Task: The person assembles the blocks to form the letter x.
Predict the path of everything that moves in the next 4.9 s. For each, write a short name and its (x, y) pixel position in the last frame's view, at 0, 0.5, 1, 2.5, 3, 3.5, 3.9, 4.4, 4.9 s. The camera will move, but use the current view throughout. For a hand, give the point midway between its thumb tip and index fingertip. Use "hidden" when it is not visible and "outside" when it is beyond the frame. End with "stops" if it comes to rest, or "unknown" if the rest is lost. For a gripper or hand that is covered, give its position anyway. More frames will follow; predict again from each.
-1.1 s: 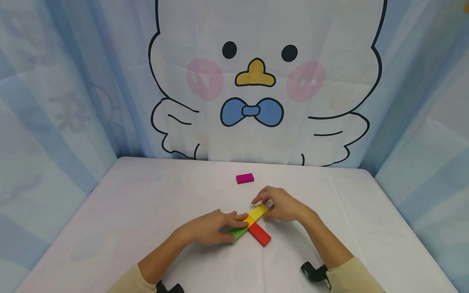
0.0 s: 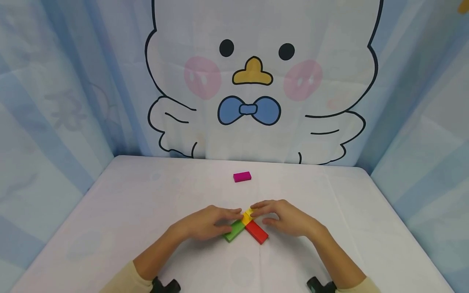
magenta rectangular block: (242, 177) (242, 177) (242, 177) (242, 177) (243, 176) (242, 177) (241, 178) (239, 181) (235, 188)
left hand: (240, 222) (237, 219) (235, 214) (242, 176) (245, 177) (244, 177) (243, 177) (241, 181) (237, 189)

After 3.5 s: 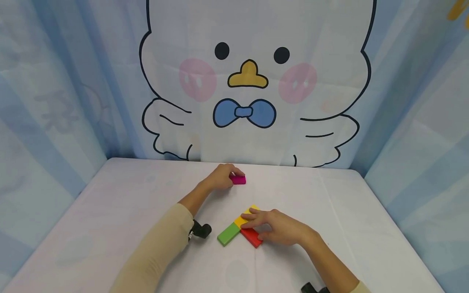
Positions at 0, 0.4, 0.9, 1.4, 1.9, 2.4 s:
magenta rectangular block: (237, 180) (237, 181) (234, 183) (231, 191) (227, 201) (229, 211)
left hand: (239, 179) (238, 180) (236, 183) (232, 191) (230, 201) (231, 210)

